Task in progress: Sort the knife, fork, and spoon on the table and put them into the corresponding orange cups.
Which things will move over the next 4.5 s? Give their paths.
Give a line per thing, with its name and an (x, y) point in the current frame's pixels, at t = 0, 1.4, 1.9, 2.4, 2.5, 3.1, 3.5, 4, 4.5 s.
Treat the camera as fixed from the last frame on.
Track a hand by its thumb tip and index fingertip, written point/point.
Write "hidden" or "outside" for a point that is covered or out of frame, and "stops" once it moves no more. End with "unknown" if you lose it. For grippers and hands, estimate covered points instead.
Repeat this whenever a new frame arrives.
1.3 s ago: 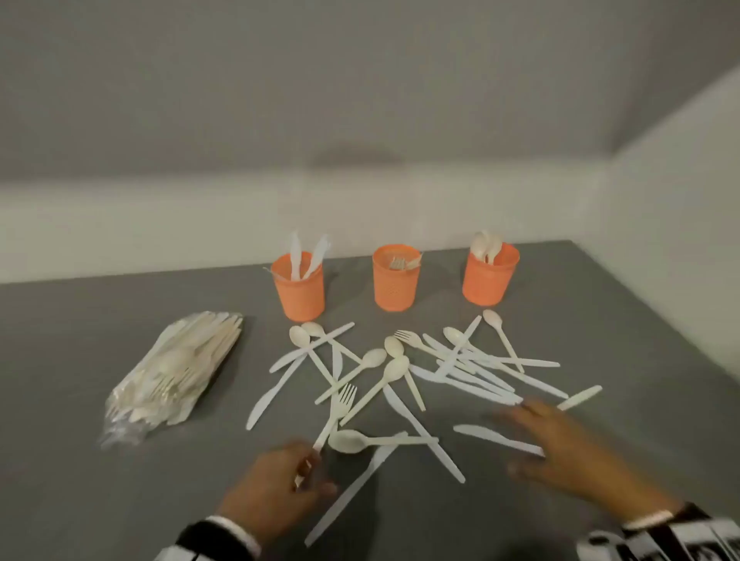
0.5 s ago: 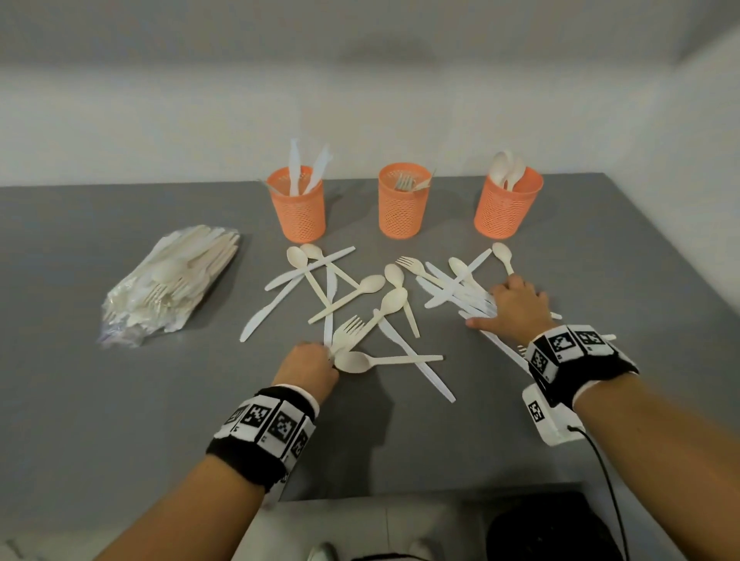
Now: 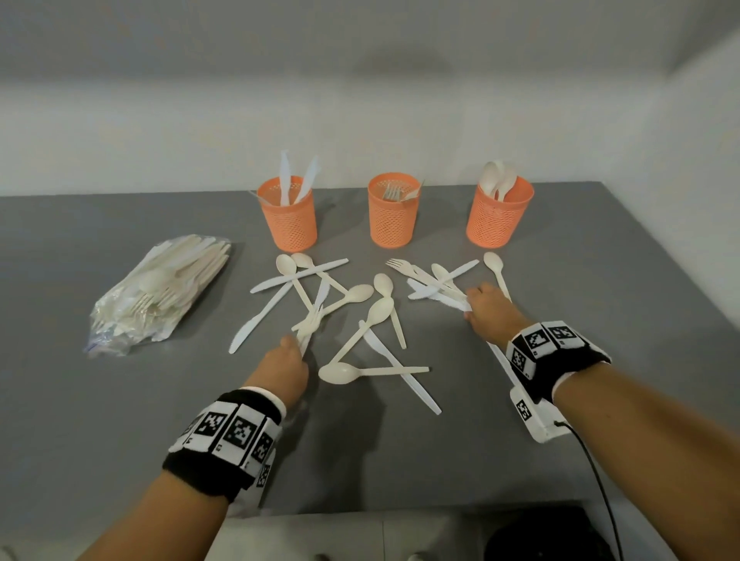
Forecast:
bunch of white plastic cutlery: (442, 288) (366, 269) (396, 282) (403, 278) (401, 274) (361, 280) (334, 264) (308, 258) (322, 254)
cream plastic spoon: (498, 274) (498, 274) (498, 274) (498, 274) (498, 274) (499, 277) (497, 264) (423, 257) (417, 260)
white plastic knife: (502, 359) (502, 359) (502, 359) (508, 354) (488, 336) (528, 277) (495, 259) (402, 246) (389, 241)
cream plastic fork: (533, 352) (533, 352) (552, 381) (494, 326) (484, 328) (522, 269) (496, 256) (411, 253) (399, 244)
white plastic knife: (445, 278) (445, 278) (445, 278) (445, 278) (445, 278) (445, 278) (445, 278) (400, 255) (385, 236)
left hand: (294, 356)/(293, 351) (391, 267)/(395, 284) (416, 278)/(412, 295) (421, 276)/(417, 294) (417, 272)/(414, 291) (373, 269)/(376, 288) (352, 260)/(352, 281) (333, 262)/(330, 278) (346, 255)/(348, 273)
right hand: (466, 310)/(473, 300) (372, 324)/(372, 278) (559, 395)/(559, 385) (486, 344)/(493, 342) (488, 341)/(488, 338) (509, 294)/(510, 292) (510, 290)/(511, 290) (445, 268)/(438, 260) (420, 280)/(421, 288)

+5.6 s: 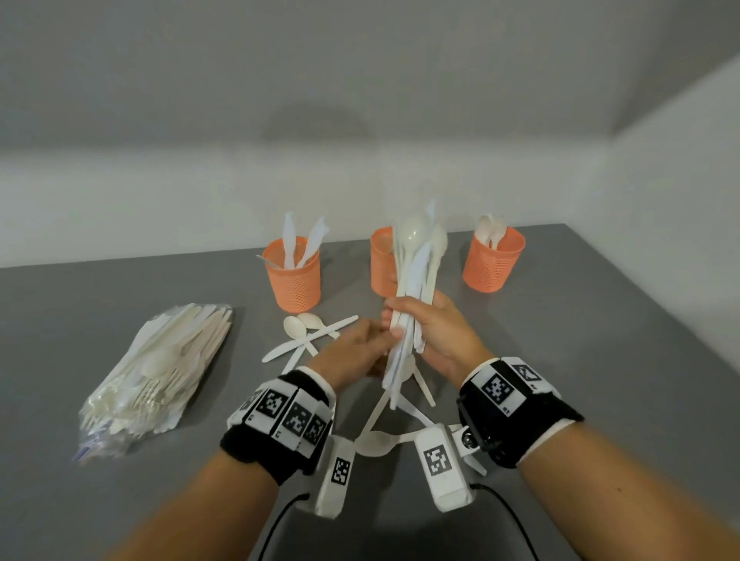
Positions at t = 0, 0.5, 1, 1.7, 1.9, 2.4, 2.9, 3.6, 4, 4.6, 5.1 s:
bunch of white plastic cutlery: (413, 289) (447, 279) (445, 279) (434, 265) (432, 271) (418, 271) (415, 274) (406, 241) (399, 238) stops
few white plastic knives: hidden hidden hidden (410, 267) (414, 264) (406, 256) (390, 253) (272, 171) (267, 162) (317, 224) (317, 224)
left hand: (401, 326)/(400, 334) (429, 347)/(426, 353) (414, 353)/(409, 359) (435, 317)/(427, 317) (431, 311)/(428, 308) (411, 283)/(409, 297) (390, 289)/(400, 293) (286, 204)/(287, 192) (279, 195)/(278, 184) (320, 185)/(293, 169) (402, 251)/(395, 253)
right hand: (386, 300)/(386, 283) (421, 277)/(422, 279) (424, 267)/(423, 275) (413, 265)/(397, 277) (415, 269)/(396, 268) (410, 270)/(385, 272) (402, 282)/(391, 273) (398, 252)/(391, 244) (391, 249)/(385, 241) (389, 243)/(379, 241) (394, 276)/(373, 264)

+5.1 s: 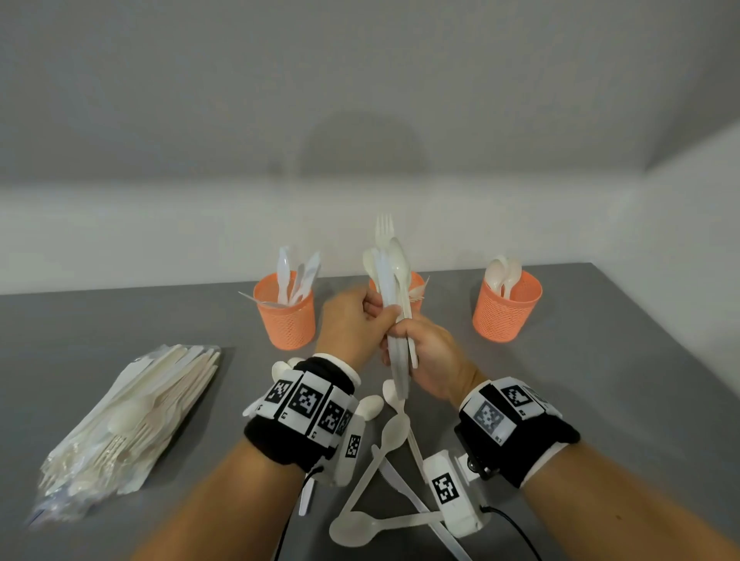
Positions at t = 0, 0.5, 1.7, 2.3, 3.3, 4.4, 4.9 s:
bunch of white plastic cutlery: (394, 295) (399, 307) (399, 293) (416, 304) (408, 296) (408, 299) (395, 297)
pair of white plastic knives: hidden (365, 309) (354, 287) (273, 234) (296, 279) hidden hidden
white plastic knife: hidden hidden hidden (405, 289) (394, 282) (279, 235) (296, 282)
left hand: (396, 306)/(387, 310) (362, 298)/(367, 307) (364, 285)/(370, 280) (289, 225)/(297, 237) (285, 204)/(276, 204) (280, 232)/(276, 227) (295, 259)/(268, 232)
right hand: (387, 332)/(366, 316) (389, 322)/(374, 313) (387, 307)/(380, 281) (405, 305)/(392, 309) (396, 296)/(386, 292) (398, 307)/(384, 310) (387, 301)/(375, 308)

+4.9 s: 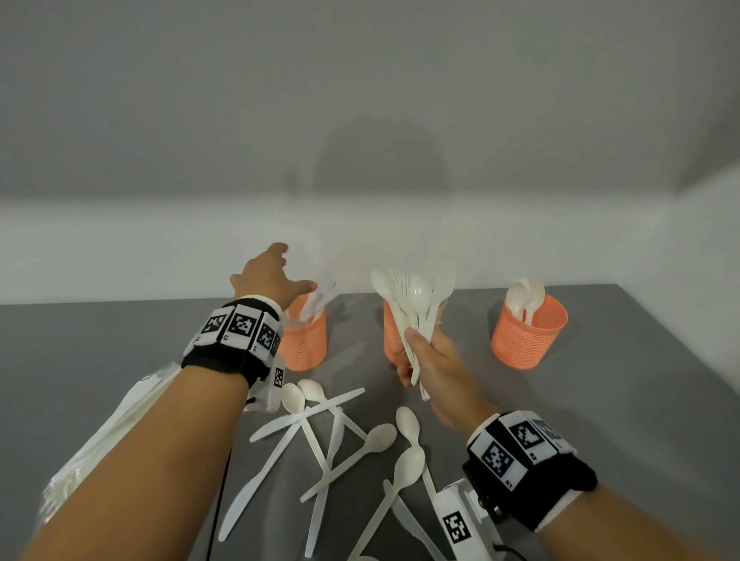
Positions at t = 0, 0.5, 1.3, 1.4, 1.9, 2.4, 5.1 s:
bunch of white plastic cutlery: (417, 324) (418, 314) (405, 336) (394, 333) (389, 327) (389, 325) hidden
left hand: (312, 279)/(286, 250) (401, 299)/(387, 327) (412, 321)/(424, 325) (398, 322)/(413, 323) (390, 318)/(422, 324) (393, 329)/(413, 325) unknown
right hand: (409, 329)/(396, 335) (409, 320)/(393, 317) (409, 340)/(393, 365) (412, 348)/(403, 368) (390, 333)/(385, 330) (393, 336)/(394, 346) unknown

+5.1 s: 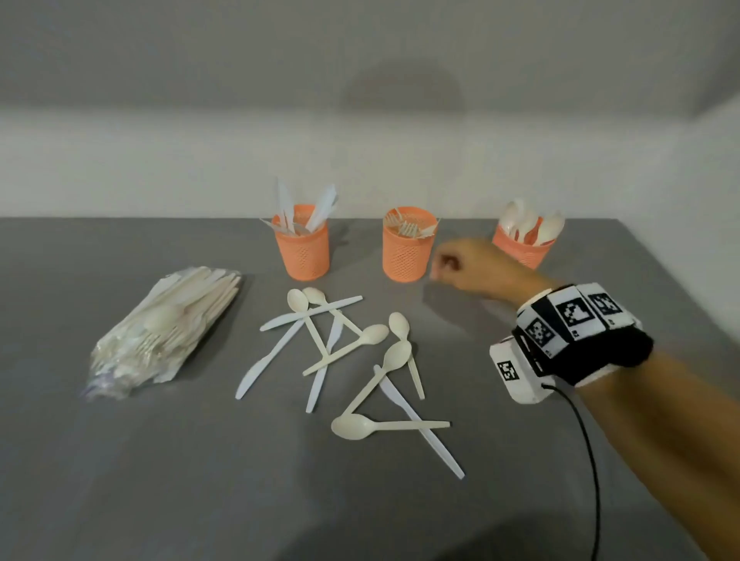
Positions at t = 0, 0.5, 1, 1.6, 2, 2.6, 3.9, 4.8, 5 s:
bunch of plastic spoons and knives: hidden hidden (365, 326) (294, 311) (231, 313) (203, 339) (174, 363) (200, 361) (206, 361)
cream plastic spoon: (387, 426) (384, 421) (407, 381) hidden hidden hidden hidden hidden hidden
white plastic knife: (419, 422) (422, 419) (426, 387) hidden hidden hidden hidden hidden hidden
cream plastic spoon: (348, 348) (364, 337) hidden hidden hidden hidden hidden hidden hidden
cream plastic spoon: (309, 322) (309, 322) (309, 322) (309, 322) (309, 322) (302, 307) hidden hidden hidden
cream plastic spoon: (333, 310) (333, 310) (333, 310) (333, 310) (333, 310) (321, 300) hidden hidden hidden
white plastic knife: (268, 357) (268, 357) (268, 357) (268, 357) (268, 357) (268, 357) (265, 350) (272, 334) (281, 347)
white plastic knife: (324, 363) (324, 363) (324, 363) (324, 363) (324, 363) (324, 363) (324, 363) (267, 356) (273, 362)

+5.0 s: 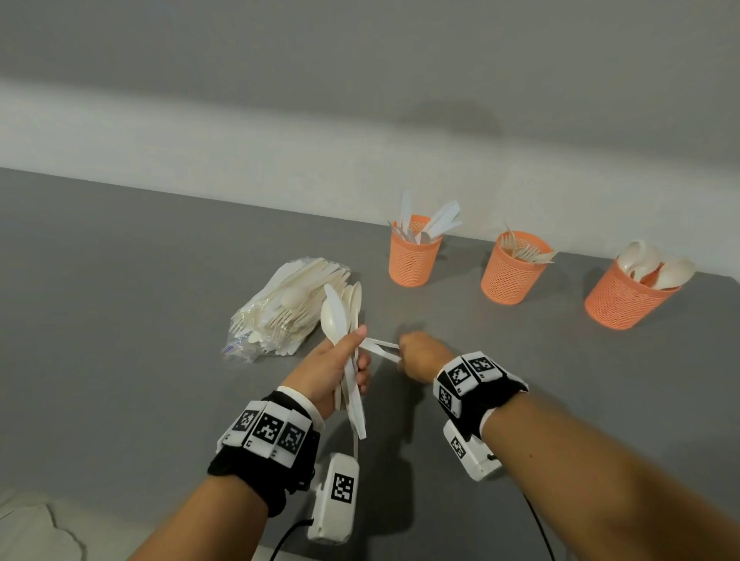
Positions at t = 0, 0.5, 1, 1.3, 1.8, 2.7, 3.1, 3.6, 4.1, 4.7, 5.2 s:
bunch of plastic spoons and knives: (346, 341) (399, 321) (428, 304) (429, 300) (427, 298) (416, 291) (386, 275) (372, 249) (403, 245) (484, 246) (528, 269)
white plastic knife: (385, 344) (461, 315) hidden hidden hidden hidden hidden hidden hidden hidden hidden
white plastic knife: (387, 355) (483, 359) hidden hidden hidden hidden hidden hidden hidden hidden hidden
bunch of white plastic knives: hidden hidden (473, 292) (469, 284) (474, 276) (447, 271) (511, 170) (432, 206) (435, 218) stops
left hand: (367, 326)/(368, 337) (412, 304)/(414, 321) (448, 292)/(462, 282) (449, 287)/(464, 283) (445, 284)/(453, 279) (423, 262)/(446, 275) (400, 253)/(401, 260) (386, 232)/(389, 234) (414, 232)/(424, 228) (490, 261)/(503, 261) (534, 298)/(526, 302)
right hand: (401, 357)/(403, 349) (458, 325)/(451, 332) (442, 303)/(438, 304) (456, 291)/(440, 301) (461, 277)/(447, 283) (426, 291)/(424, 298) (484, 170)/(472, 182) (422, 184)/(423, 184) (421, 181)/(440, 152) (469, 252)/(471, 243) (510, 262)/(535, 227)

